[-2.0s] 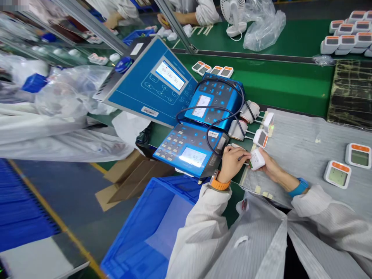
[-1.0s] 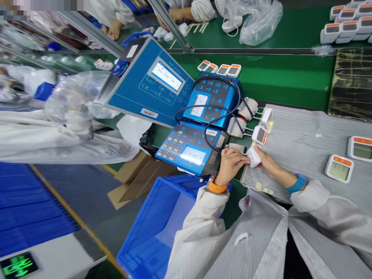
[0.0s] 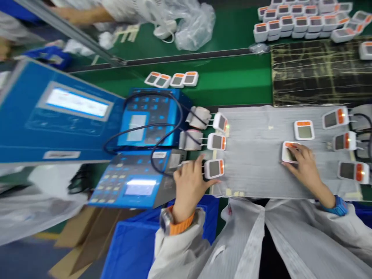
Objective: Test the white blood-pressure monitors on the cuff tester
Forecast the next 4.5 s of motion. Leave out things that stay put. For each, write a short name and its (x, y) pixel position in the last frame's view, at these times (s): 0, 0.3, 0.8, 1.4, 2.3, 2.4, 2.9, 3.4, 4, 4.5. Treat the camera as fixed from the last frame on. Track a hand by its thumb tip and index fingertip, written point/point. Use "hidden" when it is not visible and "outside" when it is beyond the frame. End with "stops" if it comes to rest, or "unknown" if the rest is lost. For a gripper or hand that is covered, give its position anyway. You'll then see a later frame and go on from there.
white blood-pressure monitor: (335, 118) (335, 118) (339, 117) (343, 113) (331, 120) (342, 128) (350, 136) (346, 130) (345, 64) (345, 7)
white blood-pressure monitor: (344, 141) (344, 141) (344, 141) (344, 141) (344, 141) (344, 141) (368, 136) (363, 129) hidden hidden
left hand: (222, 172)/(207, 154) (278, 155)/(274, 142) (334, 129)/(334, 111) (335, 125)/(343, 104) (343, 135)/(334, 117) (348, 144)/(343, 125) (349, 145)/(360, 131) (340, 137)/(356, 119) (280, 106)/(278, 93) (272, 112)/(271, 102)
right hand: (284, 161)/(287, 147) (292, 165)/(292, 148) (343, 121)/(340, 120) (355, 114)/(347, 113) (366, 145)/(360, 149) (364, 147)/(357, 148) (365, 138)/(356, 136) (356, 131)/(347, 130) unknown

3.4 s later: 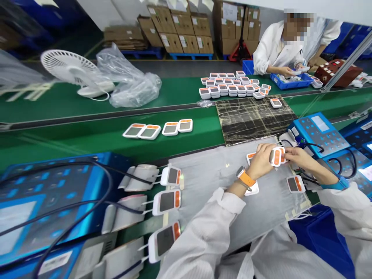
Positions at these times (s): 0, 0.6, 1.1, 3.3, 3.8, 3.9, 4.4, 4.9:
white blood-pressure monitor: (276, 157) (261, 117) (252, 91) (265, 101) stops
left hand: (276, 161)/(278, 147) (231, 146)/(225, 137) (226, 152)/(223, 144) (218, 178)/(213, 164) unknown

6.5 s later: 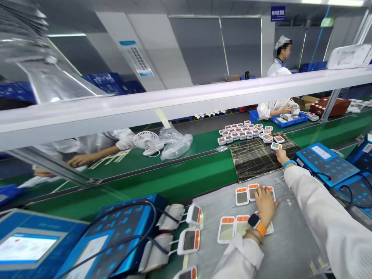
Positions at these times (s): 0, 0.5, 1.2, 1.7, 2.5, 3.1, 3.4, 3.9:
white blood-pressure monitor: (270, 193) (280, 195) (278, 187) (277, 180) stops
left hand: (278, 200)/(267, 187) (275, 203)/(277, 182) (279, 194)/(279, 177) (279, 189)/(275, 174) (279, 188)/(277, 173) stops

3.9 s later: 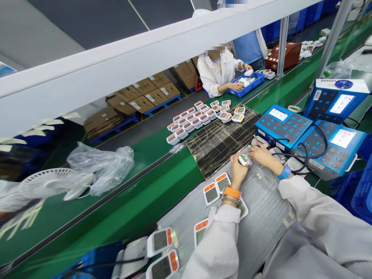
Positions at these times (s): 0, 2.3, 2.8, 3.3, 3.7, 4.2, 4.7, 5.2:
white blood-pressure monitor: (242, 208) (242, 208) (242, 208) (246, 203) (251, 202) (252, 179) (255, 174) (256, 172)
left hand: (248, 166)/(243, 153) (227, 183)/(212, 173) (216, 208)/(208, 200) (255, 206)/(241, 194) (261, 207)/(247, 189) (262, 185)/(250, 170) (265, 179)/(251, 168) (266, 177)/(252, 166)

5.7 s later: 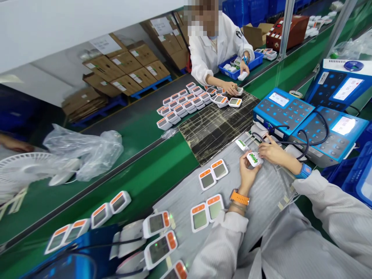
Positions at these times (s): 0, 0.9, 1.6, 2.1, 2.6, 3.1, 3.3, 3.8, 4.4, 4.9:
white blood-pressure monitor: (216, 207) (216, 207) (219, 202) (251, 188) (267, 175) (268, 174) (268, 174) (267, 175) (275, 174) hidden
left hand: (262, 165)/(249, 154) (267, 161)/(256, 148) (227, 197)/(215, 190) (262, 193)/(247, 176) (276, 184)/(264, 169) (277, 183)/(266, 167) (278, 182)/(265, 167) (277, 183)/(263, 168) (283, 180)/(272, 165) (207, 170)/(199, 170)
right hand: (261, 155)/(260, 159) (246, 142)/(247, 136) (235, 175)/(237, 171) (265, 178)/(263, 170) (274, 166)/(273, 167) (273, 165)/(273, 168) (273, 165)/(273, 168) (276, 170)/(275, 174) (283, 172)/(280, 177) (197, 158)/(189, 152)

